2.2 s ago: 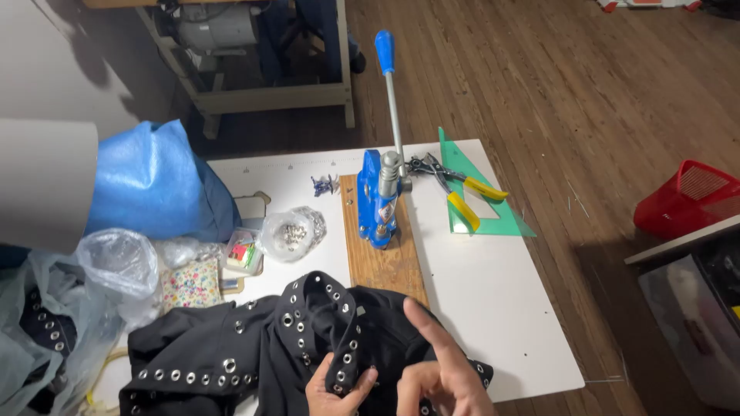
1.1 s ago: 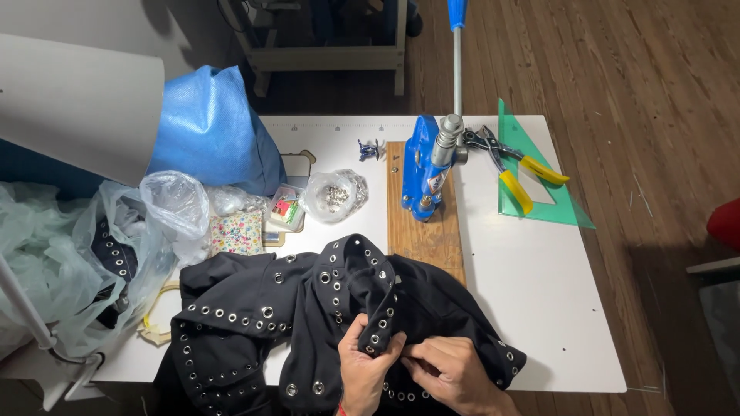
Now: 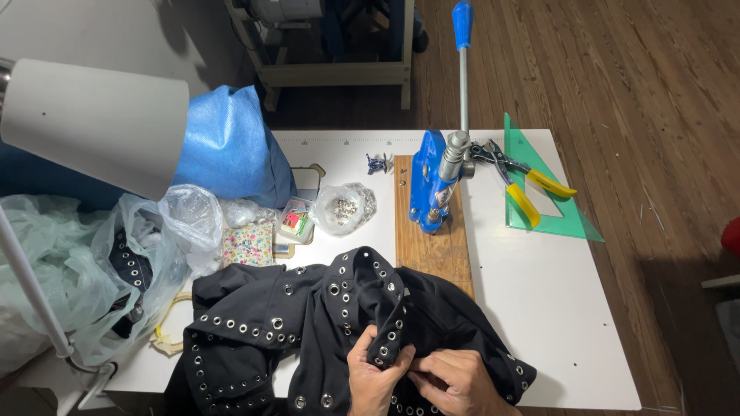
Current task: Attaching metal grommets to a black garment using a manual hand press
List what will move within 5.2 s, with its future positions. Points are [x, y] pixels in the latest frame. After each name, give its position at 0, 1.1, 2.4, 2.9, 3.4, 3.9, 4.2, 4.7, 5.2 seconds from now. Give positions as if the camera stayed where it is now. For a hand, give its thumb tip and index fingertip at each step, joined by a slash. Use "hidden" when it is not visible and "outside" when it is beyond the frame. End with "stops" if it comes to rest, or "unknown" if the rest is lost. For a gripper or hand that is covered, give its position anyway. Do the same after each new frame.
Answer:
black garment with metal eyelets: [345, 339] [344, 334] [336, 341] [330, 344] stops
left hand: [413, 347]/[390, 351] [415, 343]/[393, 348] [414, 345]/[391, 353] [413, 346]/[390, 356] [413, 347]/[390, 356] [416, 352]/[388, 362] [414, 357]/[385, 365] [411, 355]/[391, 362] [411, 355]/[391, 361]
right hand: [409, 371]/[419, 375] [301, 233]/[340, 70] [335, 191]/[362, 130] [337, 190]/[364, 130] [334, 182]/[362, 129] [346, 276]/[355, 276] [417, 363]/[402, 339] [410, 372]/[417, 332] [410, 372]/[416, 334]

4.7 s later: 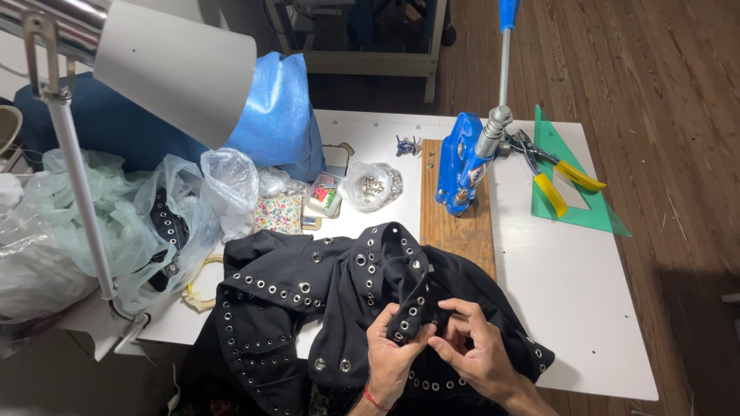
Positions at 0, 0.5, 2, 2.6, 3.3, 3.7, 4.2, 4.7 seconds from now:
right hand: [432, 342]/[441, 304] [431, 341]/[439, 307] [431, 341]/[438, 307] [538, 325]/[658, 301] [548, 317]/[653, 293] [548, 316]/[649, 292] [547, 315]/[642, 292] [547, 315]/[630, 289]

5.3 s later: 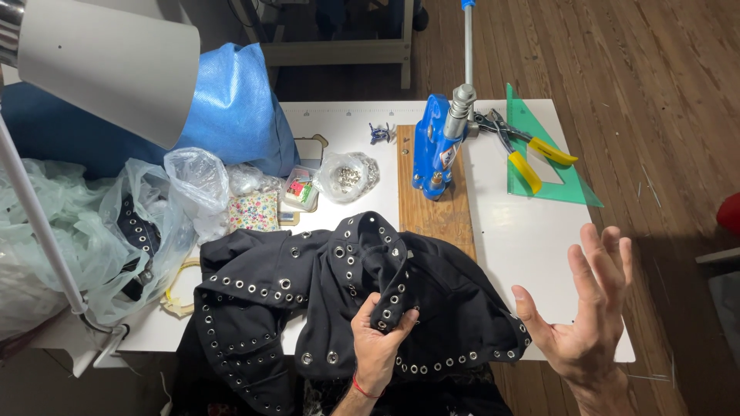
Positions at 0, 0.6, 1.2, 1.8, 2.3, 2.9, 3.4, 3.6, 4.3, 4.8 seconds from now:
small silver grommet: hidden hidden hidden hidden hidden hidden hidden hidden [454, 249] [429, 323]
left hand: [417, 310]/[394, 321] [418, 311]/[396, 322] [418, 311]/[396, 322] [416, 311]/[391, 324] [421, 318]/[395, 325] [420, 322]/[393, 326] [418, 322]/[393, 325] [416, 321]/[394, 325] [368, 310]/[398, 307] [349, 334]/[397, 311]
right hand: [516, 288]/[575, 255] [515, 288]/[567, 254] [515, 289]/[569, 255] [531, 260]/[559, 216] [411, 222]/[399, 219] [351, 182]/[349, 182] [349, 171]/[347, 178] [341, 171]/[333, 172] [464, 256]/[463, 250] [432, 326]/[429, 321]

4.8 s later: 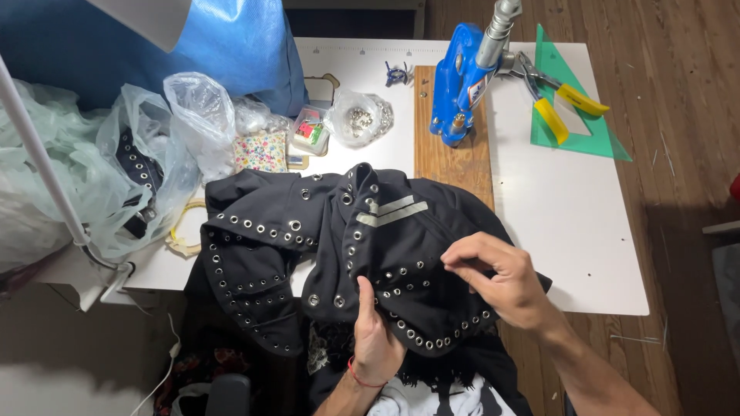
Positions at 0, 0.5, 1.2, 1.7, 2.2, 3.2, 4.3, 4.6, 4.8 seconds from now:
black garment with metal eyelets: [349, 254] [347, 257] [349, 258] [350, 258] [352, 259] [355, 255] [362, 241] stops
small silver grommet: [445, 266] [443, 286] [435, 282] [429, 264] hidden hidden [469, 267] hidden hidden
left hand: [360, 277]/[409, 257] [357, 284]/[411, 261] [361, 293]/[418, 271] [360, 292]/[421, 266] [414, 309]/[406, 273] [553, 366]/[519, 265] [379, 52]/outside [393, 33]/outside [399, 29]/outside
right hand: [448, 269]/[446, 264] [447, 285]/[445, 284] [439, 283]/[440, 279] [408, 368]/[430, 269] [434, 334]/[438, 273] [463, 284]/[482, 239] [472, 269]/[475, 228] stops

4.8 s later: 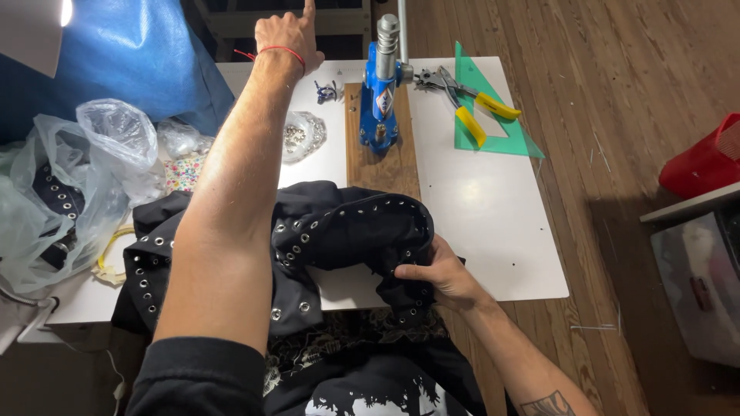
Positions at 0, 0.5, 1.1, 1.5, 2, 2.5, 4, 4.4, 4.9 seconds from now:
black garment with metal eyelets: [291, 252] [296, 248] [295, 248] [296, 247] [295, 245] [287, 251] [294, 255] [290, 246] [313, 251]
left hand: [317, 52]/outside [319, 55]/outside [313, 58]/[296, 2] [312, 60]/[297, 4] [313, 61]/[296, 0] [340, 67]/[320, 43] [311, 74]/[289, 62] [313, 52]/[303, 50] [303, 25]/[300, 35]
right hand: [395, 272]/[397, 236] [397, 270]/[398, 236] [398, 270]/[399, 234] [398, 271]/[399, 232] [398, 269]/[398, 232] [406, 259]/[408, 207] [394, 257]/[389, 200] stops

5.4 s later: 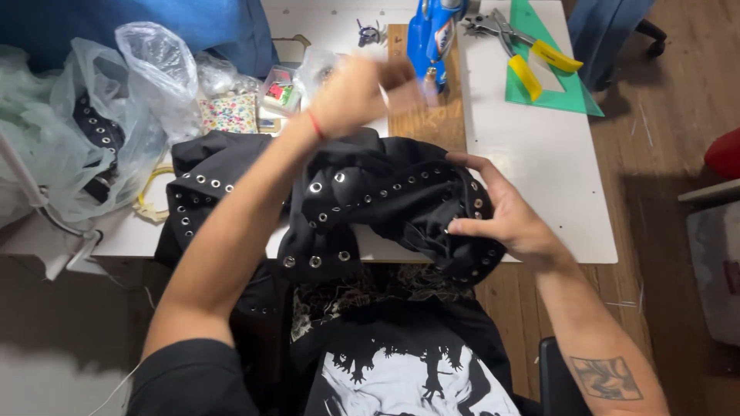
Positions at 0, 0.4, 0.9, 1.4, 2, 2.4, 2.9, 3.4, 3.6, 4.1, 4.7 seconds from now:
black garment with metal eyelets: [335, 208] [346, 201] [363, 183] [358, 182] [365, 176] [365, 176] [364, 188] stops
small silver grommet: [446, 230] hidden hidden hidden hidden hidden hidden hidden hidden hidden [440, 78]
left hand: [423, 99]/[410, 92] [458, 247]/[449, 221] [419, 75]/[402, 69] [428, 62]/[398, 67] [412, 37]/[397, 54] [407, 52]/[392, 43] [430, 104]/[449, 84] [432, 108]/[439, 94] [428, 117]/[428, 105] [399, 112]/[416, 104] [437, 90]/[435, 73]
right hand: [448, 228]/[447, 154] [502, 253]/[473, 170] [446, 104]/[451, 64] [448, 102]/[455, 71] [446, 76]/[452, 43] [439, 74]/[444, 47] [442, 68]/[439, 47] [443, 72]/[438, 52] [444, 70]/[436, 46] [439, 68]/[433, 51] [445, 75]/[445, 47]

